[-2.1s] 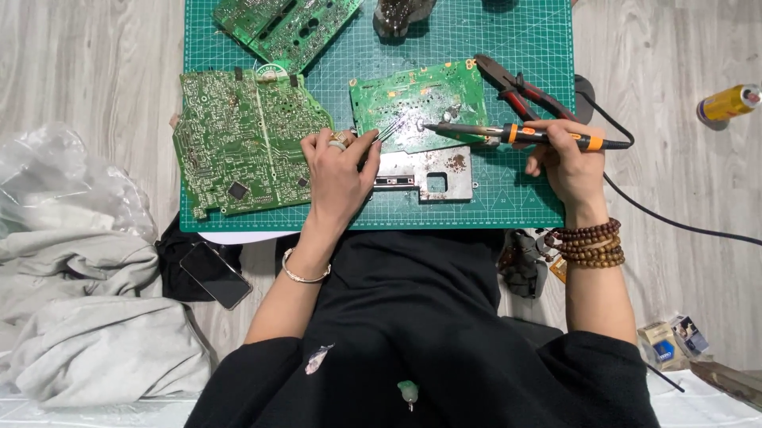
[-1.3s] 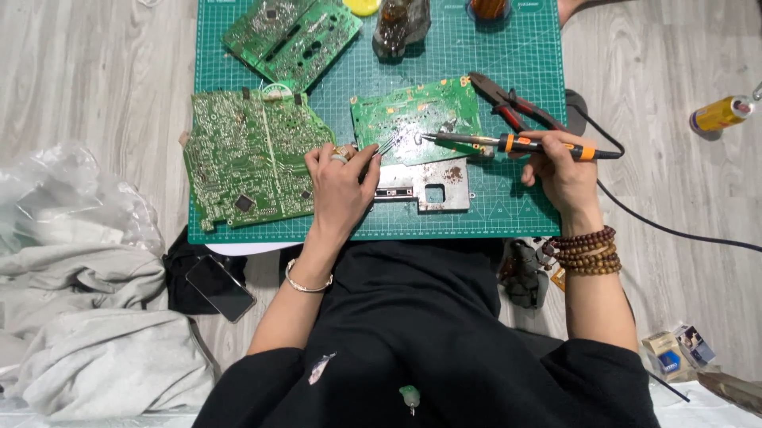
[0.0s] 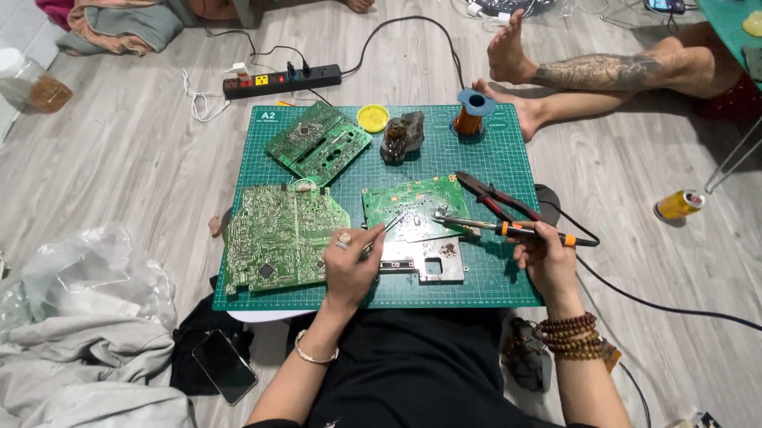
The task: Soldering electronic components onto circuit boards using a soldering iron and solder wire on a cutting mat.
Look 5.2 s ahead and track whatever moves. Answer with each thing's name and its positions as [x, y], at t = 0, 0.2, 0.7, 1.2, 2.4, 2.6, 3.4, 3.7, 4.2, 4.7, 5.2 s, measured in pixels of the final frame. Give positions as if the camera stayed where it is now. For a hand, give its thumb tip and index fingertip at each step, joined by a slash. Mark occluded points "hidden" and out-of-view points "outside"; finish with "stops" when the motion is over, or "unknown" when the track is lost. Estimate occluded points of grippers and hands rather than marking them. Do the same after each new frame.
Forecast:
orange and black soldering iron: [511, 229] [506, 231] [498, 218] stops
left hand: [383, 234]/[386, 229] [391, 195]/[404, 208] [411, 134]/[432, 124] [425, 142]/[444, 140] [406, 403]/[423, 372] [398, 394]/[414, 369] [394, 342]/[405, 336] [399, 313]/[410, 315] [394, 333]/[410, 326] [387, 287]/[391, 297] [396, 212]/[409, 204]
right hand: [543, 223]/[519, 222] [535, 222]/[517, 223] [523, 219]/[512, 231] [516, 222]/[504, 233] [421, 343]/[404, 328] [430, 313]/[423, 305] [447, 308]/[443, 300] [452, 309]/[449, 301] [449, 319]/[444, 310] [459, 307]/[450, 304] [469, 225]/[456, 221]

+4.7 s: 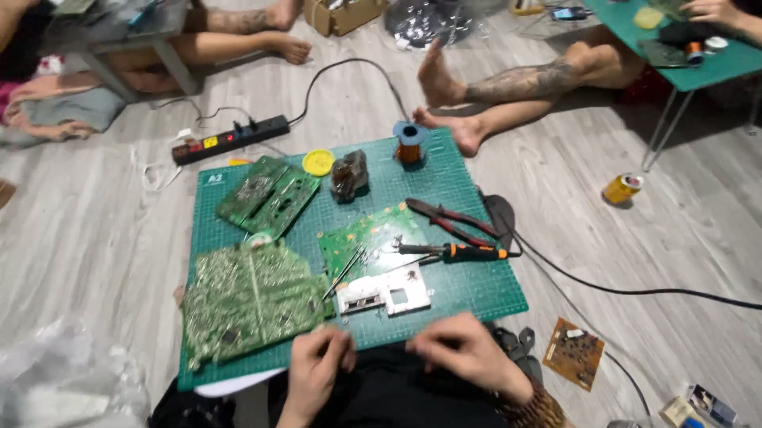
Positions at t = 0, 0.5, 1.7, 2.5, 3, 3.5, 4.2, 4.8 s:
left hand: [348, 334]/[354, 344] [345, 255]/[358, 244] [365, 251]/[320, 193] [344, 291]/[355, 278] unknown
right hand: [418, 345]/[410, 343] [416, 257]/[402, 255] [358, 272]/[371, 219] [407, 211]/[386, 223] [409, 196]/[384, 216] [396, 212]/[379, 227] [411, 247]/[400, 274] [479, 272]/[452, 275]

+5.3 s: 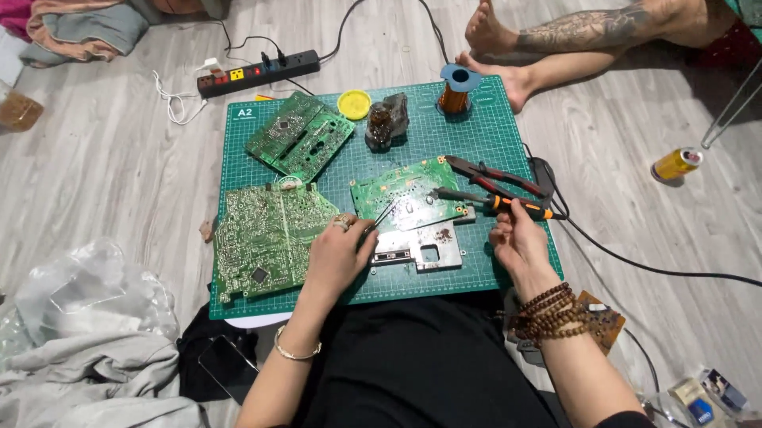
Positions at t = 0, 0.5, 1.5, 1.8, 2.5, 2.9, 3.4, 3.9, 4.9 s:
orange and black soldering iron: [497, 202] [496, 216] [471, 213] [464, 212] [449, 234] [445, 231] [442, 232] [441, 233] [439, 239]
metal tweezers: [382, 215] [375, 217] [381, 218] [381, 218] [381, 218] [379, 230] stops
left hand: [374, 232]/[372, 224] [371, 228]/[367, 223] [388, 222]/[368, 188] [390, 225]/[367, 189] [390, 239]/[381, 225] [386, 239]/[382, 230] [386, 238]/[376, 233] stops
right hand: [518, 199]/[510, 206] [521, 204]/[504, 210] [505, 222]/[492, 209] [499, 221]/[487, 209] [482, 263]/[474, 245] [476, 263]/[469, 245] [471, 265]/[465, 248] stops

